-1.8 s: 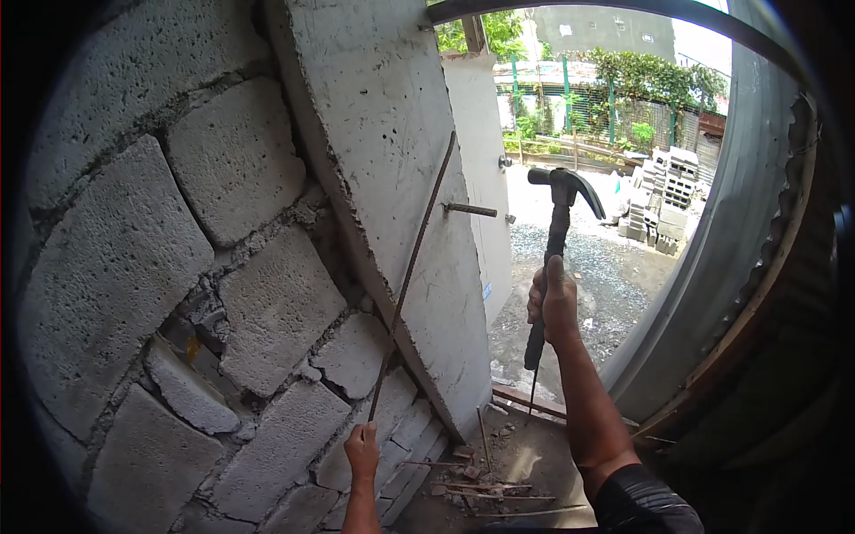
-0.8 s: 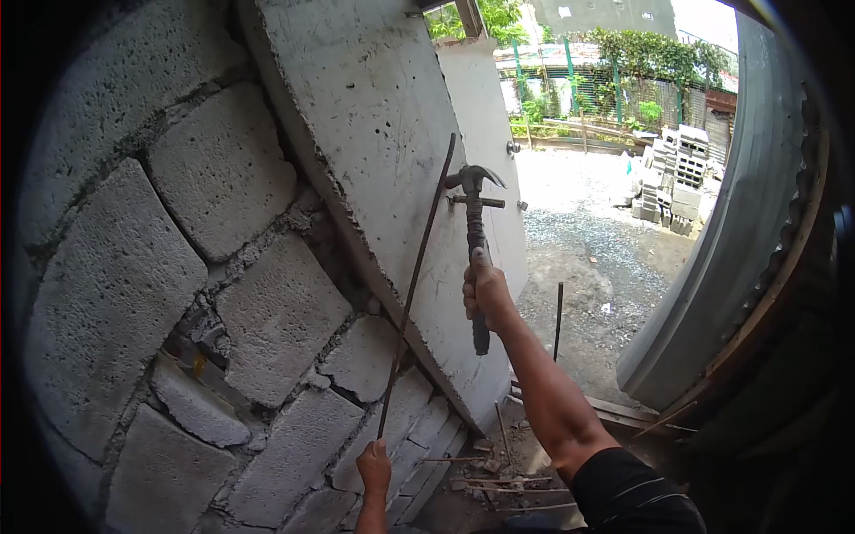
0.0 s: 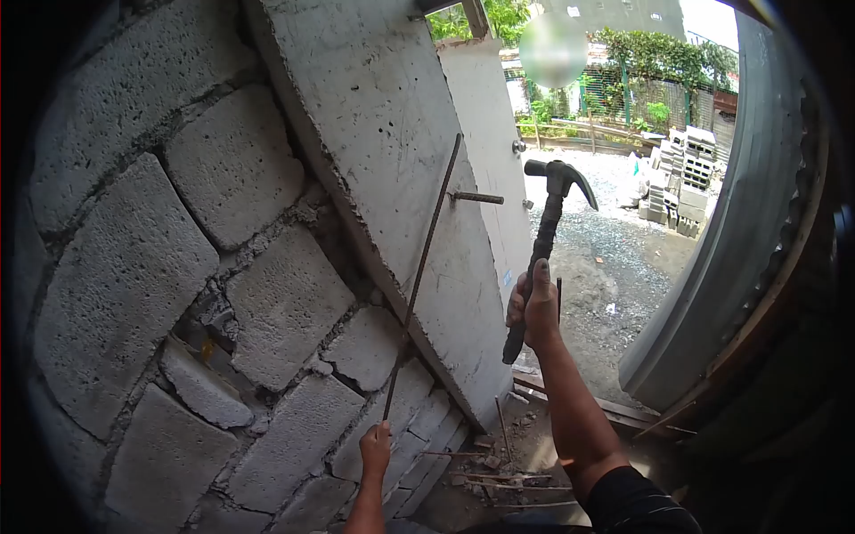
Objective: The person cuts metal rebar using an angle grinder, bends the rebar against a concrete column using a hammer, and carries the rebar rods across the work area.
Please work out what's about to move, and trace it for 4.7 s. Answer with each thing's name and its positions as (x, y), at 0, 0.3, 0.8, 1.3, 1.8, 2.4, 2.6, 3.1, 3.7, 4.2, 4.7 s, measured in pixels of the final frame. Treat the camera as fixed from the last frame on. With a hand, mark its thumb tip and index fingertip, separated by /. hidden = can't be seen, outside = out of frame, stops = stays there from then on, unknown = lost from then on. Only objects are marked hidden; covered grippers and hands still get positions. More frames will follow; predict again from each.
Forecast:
claw hammer with black handle: (541, 250) (540, 258) (532, 255) (527, 259) (515, 233) (651, 159) (675, 194) (425, 213) (585, 175) (463, 187) (597, 226)
long steel rebar rod: (402, 344) (370, 312) (269, 283) (212, 317) (211, 333) (227, 332) (241, 313) (241, 305) (223, 323) (224, 318) (226, 316)
left hand: (385, 423)/(388, 435) (364, 367)/(366, 382) (276, 290)/(279, 316) (206, 362)/(210, 379) (192, 396)/(188, 413) (186, 406)/(187, 423) (210, 372)/(208, 400) (210, 353)/(206, 368) (193, 390)/(183, 396) (188, 395)/(177, 400) (205, 365)/(206, 378)
right hand: (546, 259)/(522, 289) (547, 273)/(523, 303) (541, 275)/(505, 305) (536, 279)/(496, 309) (525, 238)/(494, 274) (658, 174)/(594, 189) (672, 209)/(594, 189) (440, 208)/(427, 246) (588, 190)/(550, 222) (474, 170)/(453, 208) (609, 228)/(564, 263)

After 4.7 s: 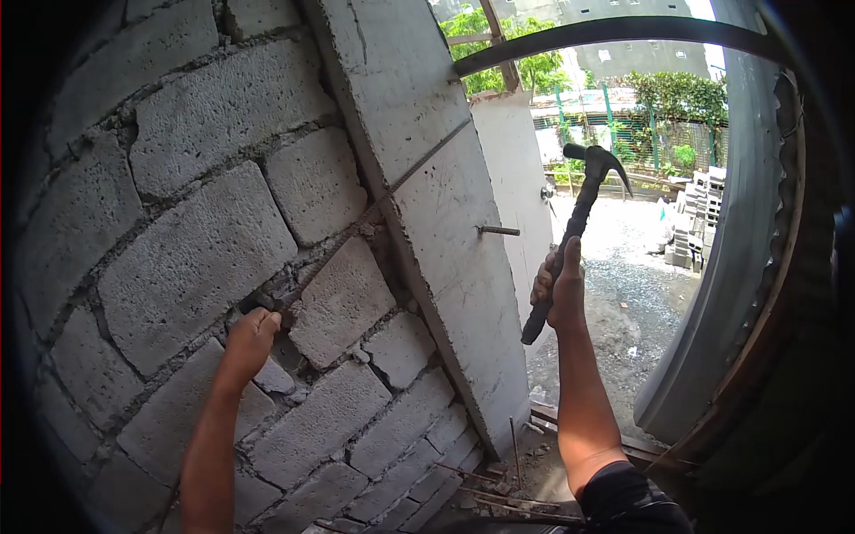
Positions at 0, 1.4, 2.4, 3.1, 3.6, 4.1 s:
claw hammer with black handle: (572, 238) (631, 384) outside outside outside hidden
long steel rebar rod: (302, 287) (267, 307) (416, 443) (597, 492) outside outside
left hand: (278, 319)/(273, 332) (244, 328)/(233, 334) (449, 455)/(448, 459) (590, 491)/(588, 488) outside outside
right hand: (579, 238)/(550, 266) (599, 409)/(596, 426) outside outside outside outside

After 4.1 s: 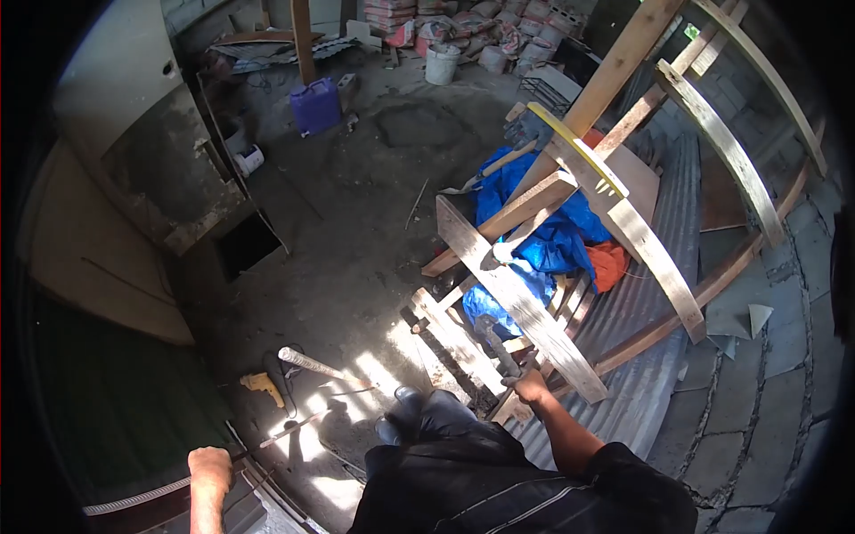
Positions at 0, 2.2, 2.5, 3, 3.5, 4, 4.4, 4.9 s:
long steel rebar rod: (214, 465) (308, 103) (338, 65) (355, 61) (428, 77) (476, 61) (474, 49) (512, 18)
left hand: (223, 470)/(221, 467) (311, 100)/(305, 106) (332, 66)/(333, 68) (340, 50)/(342, 51) outside (424, 7)/(435, 7) (461, 42)/(464, 46) (509, 23)/(512, 28)
right hand: (503, 381)/(515, 382) (537, 360)/(532, 362) (490, 268)/(488, 271) (348, 89)/(354, 86) (415, 77)/(416, 86) (462, 57)/(459, 64) (447, 55)/(461, 58) (354, 185)/(350, 192)

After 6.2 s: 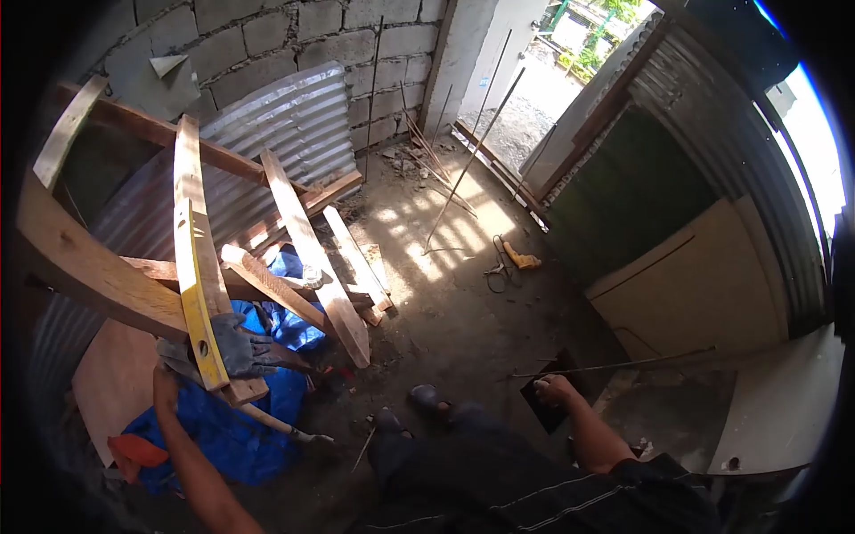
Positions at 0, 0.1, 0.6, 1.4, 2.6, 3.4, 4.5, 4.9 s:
left hand: (177, 364)/(179, 354) (182, 363)/(183, 351) (270, 463)/(269, 458) (408, 481)/(404, 479) (629, 357)/(623, 345) (632, 376)/(622, 362) (597, 498)/(593, 493) (579, 505)/(573, 500)
right hand: (535, 385)/(537, 386) (540, 401)/(541, 403) (540, 431)/(540, 431) (562, 398)/(561, 403) (658, 364)/(653, 357) (645, 381)/(640, 379) (638, 390)/(634, 388) (625, 394)/(620, 393)

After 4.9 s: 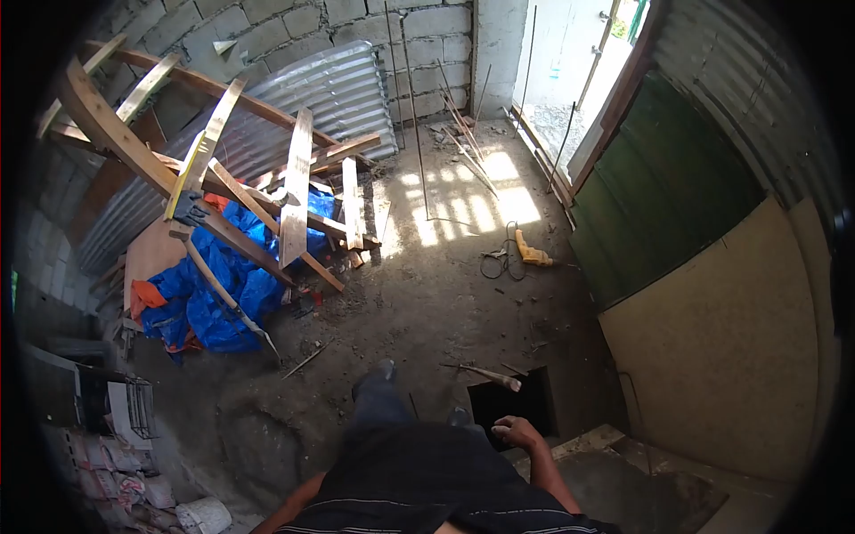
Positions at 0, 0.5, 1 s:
left hand: (342, 495)/(348, 490) (269, 352)/(270, 352) (377, 225)/(379, 225)
right hand: (496, 426)/(498, 423) (403, 371)/(410, 372) (445, 265)/(445, 271)

